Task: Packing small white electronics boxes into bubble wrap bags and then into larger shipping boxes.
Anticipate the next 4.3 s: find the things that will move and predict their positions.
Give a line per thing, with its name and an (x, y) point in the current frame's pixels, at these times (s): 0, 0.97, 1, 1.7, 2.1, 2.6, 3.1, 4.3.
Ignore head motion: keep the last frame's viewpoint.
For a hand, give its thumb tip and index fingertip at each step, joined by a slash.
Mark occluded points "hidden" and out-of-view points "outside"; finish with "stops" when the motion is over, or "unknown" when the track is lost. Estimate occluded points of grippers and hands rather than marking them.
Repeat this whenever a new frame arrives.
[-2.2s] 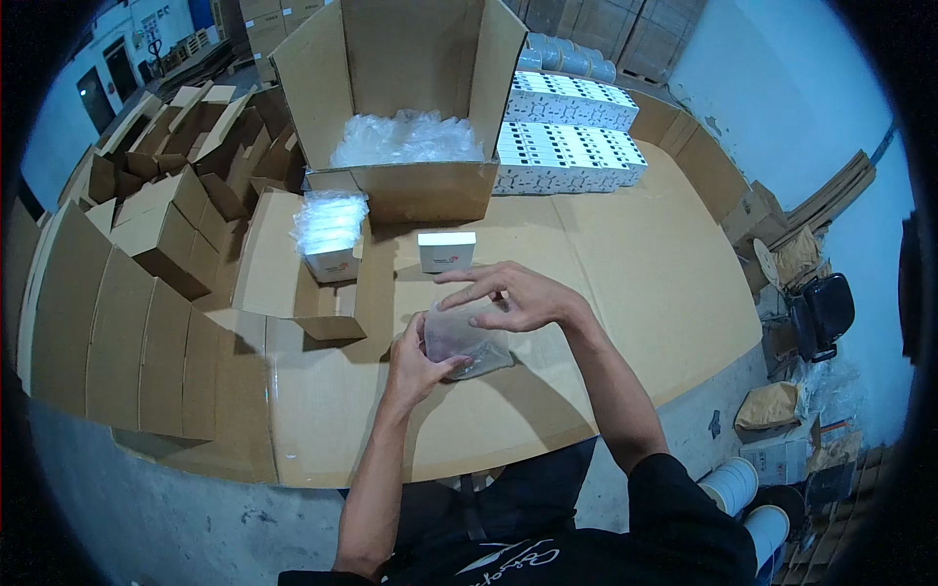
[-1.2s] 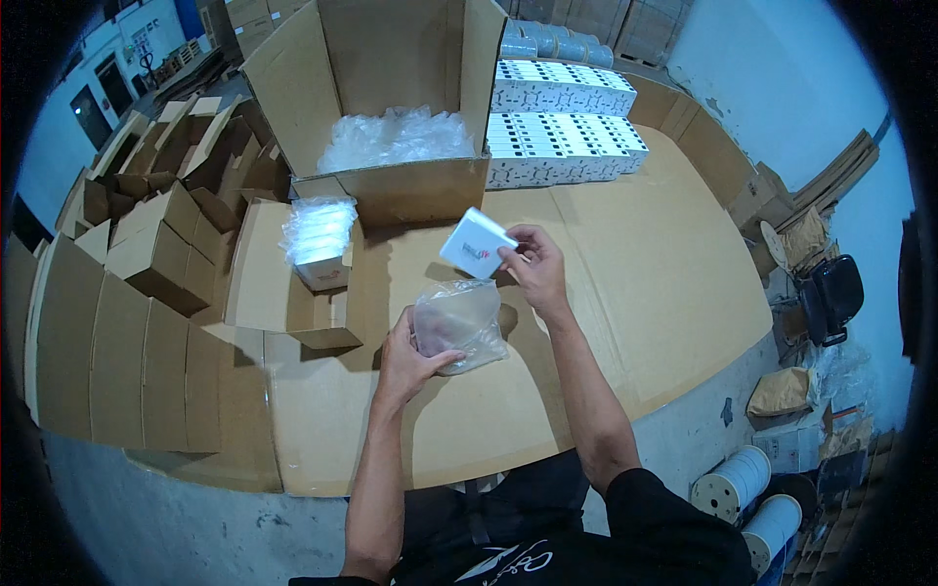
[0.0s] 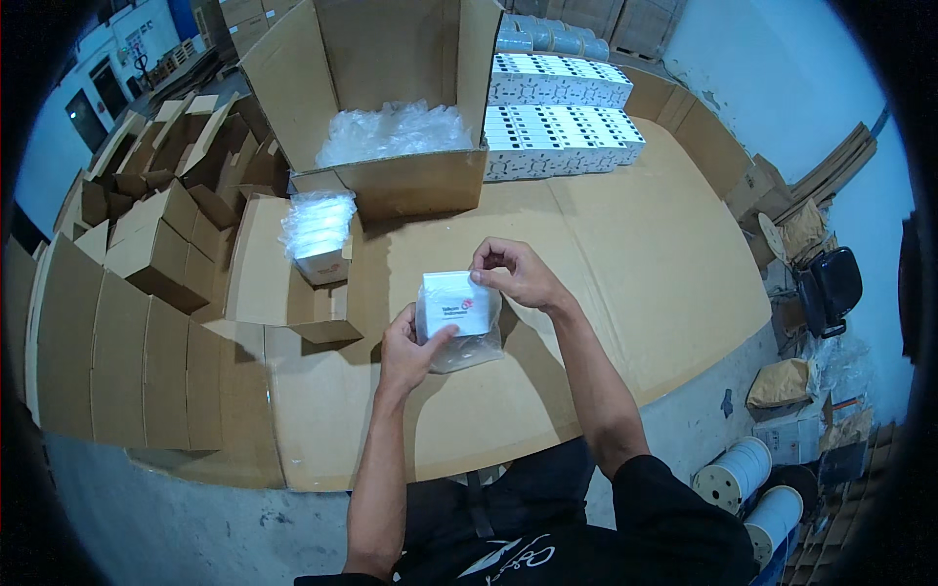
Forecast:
small white electronics box: (456, 305) (447, 327) stops
left hand: (457, 329)/(440, 309) (417, 303)/(414, 283) (416, 303)/(415, 283) (407, 308)/(422, 292) (435, 314)/(423, 286) (434, 324)/(435, 321) (423, 316)/(414, 330) (453, 333)/(439, 308)
right hand: (471, 277)/(475, 271) (480, 299)/(466, 278) (480, 300)/(467, 278) (480, 301)/(463, 278) (471, 320)/(472, 274) (473, 320)/(465, 312) (474, 307)/(485, 309) (479, 327)/(466, 302)

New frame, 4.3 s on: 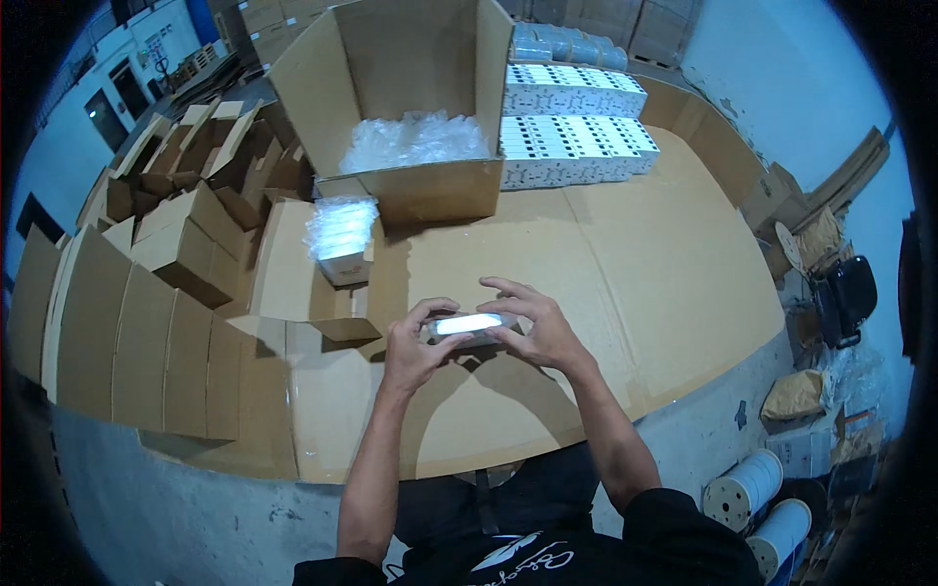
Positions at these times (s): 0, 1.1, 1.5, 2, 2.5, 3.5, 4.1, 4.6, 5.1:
small white electronics box: (471, 328) (324, 263) (339, 262) (347, 268) (341, 272) stops
clear bubble wrap bag: (471, 328) (322, 263) (337, 261) (345, 265) (340, 269) stops
small white electronics box: hidden hidden hidden hidden hidden (642, 162) (629, 208) (495, 276) (456, 254)
left hand: (469, 334)/(457, 310) (458, 390)/(447, 363) (458, 390)/(447, 365) (460, 389)/(449, 365) (455, 392)/(447, 367) (453, 321)/(452, 296) (460, 315)/(459, 293) (450, 280)/(462, 275) (448, 277)/(433, 248)
right hand: (495, 329)/(482, 304) (363, 255)/(357, 233) (380, 249)/(370, 229) (370, 261)/(363, 246) (359, 278)/(353, 250) (621, 179)/(629, 155) (633, 220)/(637, 206) (506, 282)/(505, 261) (487, 271)/(489, 258)

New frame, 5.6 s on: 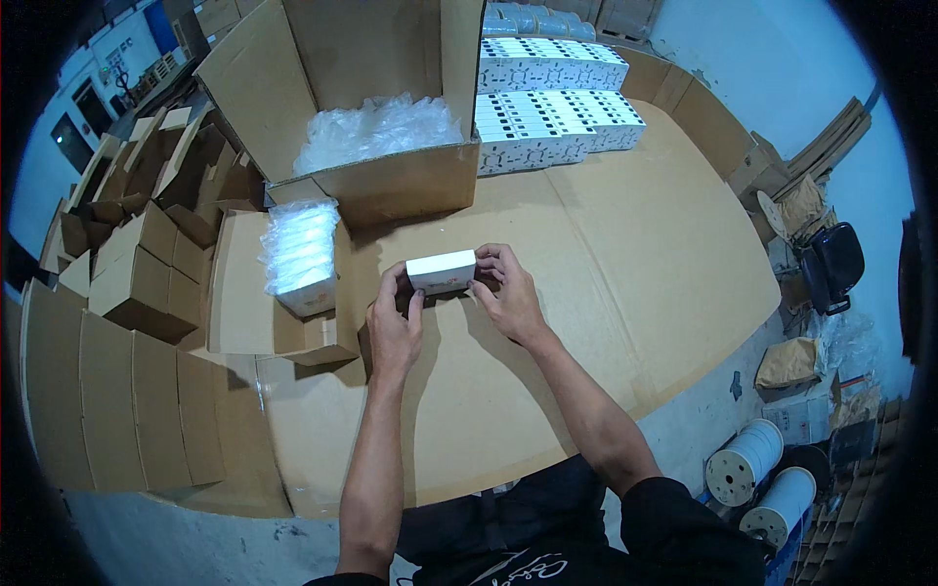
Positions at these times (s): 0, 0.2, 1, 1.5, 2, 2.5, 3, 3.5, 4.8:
clear bubble wrap bag: hidden hidden hidden hidden (321, 121) (324, 112) (328, 34) (427, 324) (456, 365)
left hand: (418, 293)/(406, 265) (424, 295)/(407, 265) (401, 91)/(386, 89) (331, 145)/(321, 137) (322, 112)/(304, 110) (321, 98)/(314, 100) (319, 15)/(317, 23) (401, 309)/(413, 319) (425, 339)/(416, 330)
right hand: (474, 283)/(480, 254) (477, 284)/(480, 255) (500, 308)/(499, 280) (496, 316)/(496, 288) (490, 315)/(491, 289) (489, 314)/(490, 290) (487, 310)/(487, 287) (488, 332)/(486, 305) (468, 350)/(472, 333)

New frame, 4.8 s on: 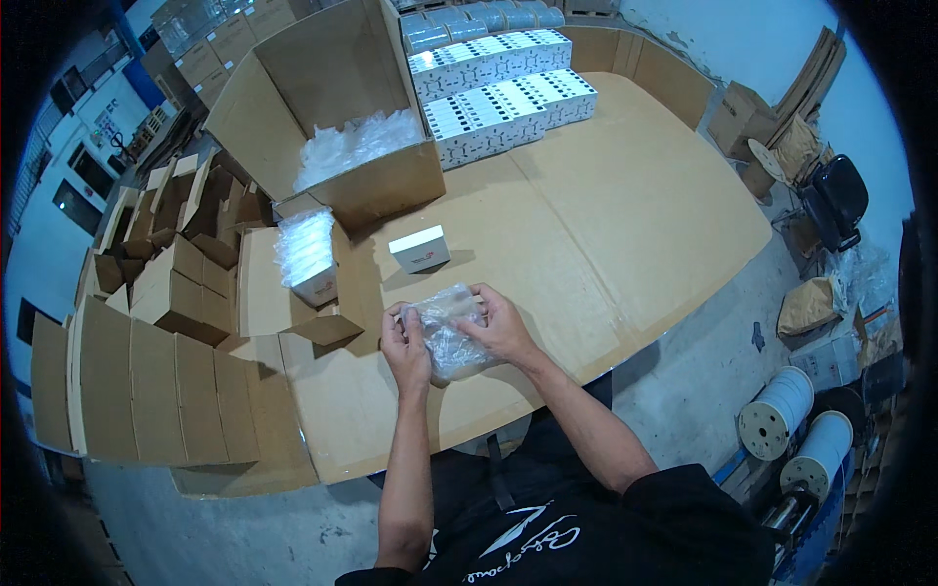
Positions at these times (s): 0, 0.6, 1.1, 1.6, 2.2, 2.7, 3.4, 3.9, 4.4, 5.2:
small white electronics box: (419, 251) (419, 251) (419, 251) (419, 251) (419, 251) (419, 251) (419, 251) (419, 251) (422, 251) (435, 227)
clear bubble wrap bag: (448, 331) (446, 319) (448, 322) (459, 320) (452, 307) (458, 320) (451, 321) (446, 319) (429, 304) (434, 306)
left hand: (418, 311)/(410, 306) (419, 318)/(406, 304) (414, 316)/(409, 299) (437, 316)/(427, 299) (429, 312)/(425, 307) (450, 324)/(437, 311) (443, 321)/(428, 305) (459, 333)/(425, 301) (450, 321)/(410, 295) (453, 323)/(416, 297)
right hand: (457, 316)/(459, 301) (466, 305)/(474, 275) (466, 310)/(465, 285) (481, 298)/(484, 275) (474, 295)/(473, 305) (490, 254)/(483, 244) (453, 311)/(446, 298) (442, 286)/(415, 279) (439, 259)/(430, 226) (459, 231)/(472, 219)

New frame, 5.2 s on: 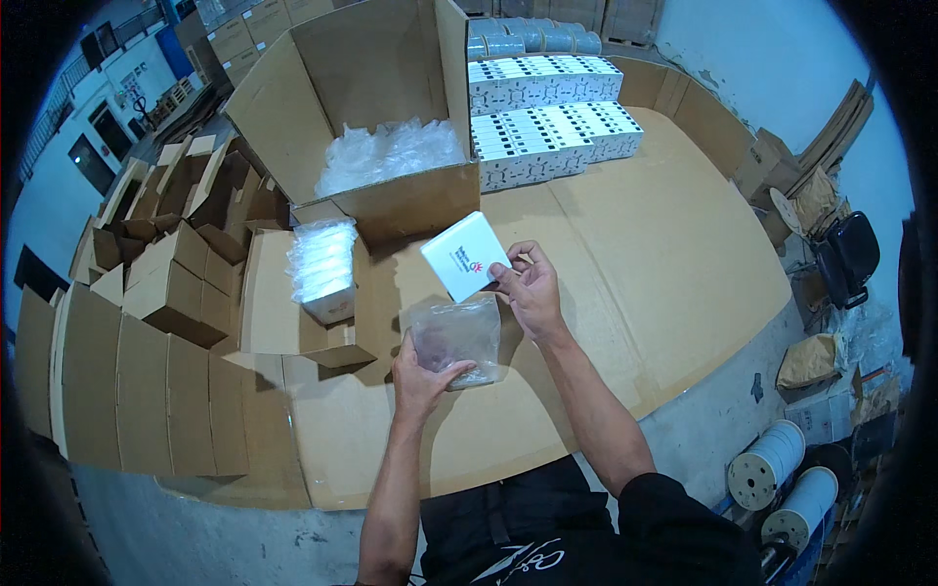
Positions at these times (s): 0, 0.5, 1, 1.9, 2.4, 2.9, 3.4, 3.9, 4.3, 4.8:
small white electronics box: (466, 256) (468, 312) (441, 319) (452, 301) (452, 304) (451, 304) (452, 302) (453, 304) (462, 302) (453, 305)
clear bubble wrap bag: (454, 340) (465, 351) (451, 344) (450, 298) (451, 302) (448, 298) (449, 298) (450, 299) (458, 300) (452, 305)
left hand: (473, 361)/(436, 328) (473, 360)/(437, 330) (437, 330)/(432, 322) (417, 296)/(427, 278) (442, 307)/(435, 293) (425, 297)/(416, 307) (426, 294)/(415, 308) (425, 294)/(414, 305) (458, 319)/(454, 308) (448, 309)/(433, 286)
right hand: (494, 266)/(508, 254) (486, 289)/(494, 274) (475, 288)/(471, 284) (478, 275)/(456, 272) (467, 305)/(458, 285) (467, 291)/(479, 294) (477, 304)/(467, 275) (471, 307)/(458, 295) (469, 306)/(457, 289) (480, 302)/(464, 281)

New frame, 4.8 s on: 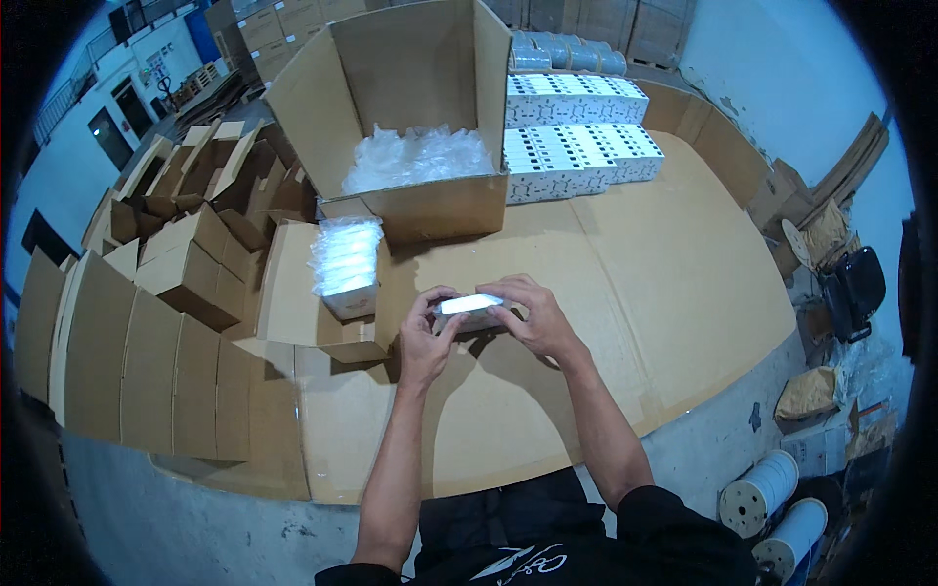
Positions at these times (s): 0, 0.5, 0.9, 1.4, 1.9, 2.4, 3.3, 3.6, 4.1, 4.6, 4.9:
small white electronics box: (471, 312) (472, 303) (394, 264) (340, 300) (342, 305) (344, 313) stops
clear bubble wrap bag: (469, 312) (471, 303) (394, 261) (340, 299) (341, 302) (343, 311) stops
small white electronics box: hidden hidden hidden hidden hidden hidden (594, 179) (594, 179) (596, 199) (518, 267) (475, 281)
left hand: (465, 315)/(453, 291) (464, 337)/(446, 308) (467, 429)/(449, 395) (459, 426)/(453, 404) (458, 426)/(452, 404) (456, 425)/(451, 404) (475, 322)/(470, 292) unknown
right hand: (497, 311)/(484, 289) (503, 298)/(493, 285) (447, 265)/(441, 239) (379, 283)/(367, 263) (371, 293)/(365, 280) (376, 300)/(370, 292) (590, 214)/(593, 186) (599, 192)/(607, 162) (613, 211)/(609, 194) (529, 272)/(530, 250) (493, 299)/(489, 278)

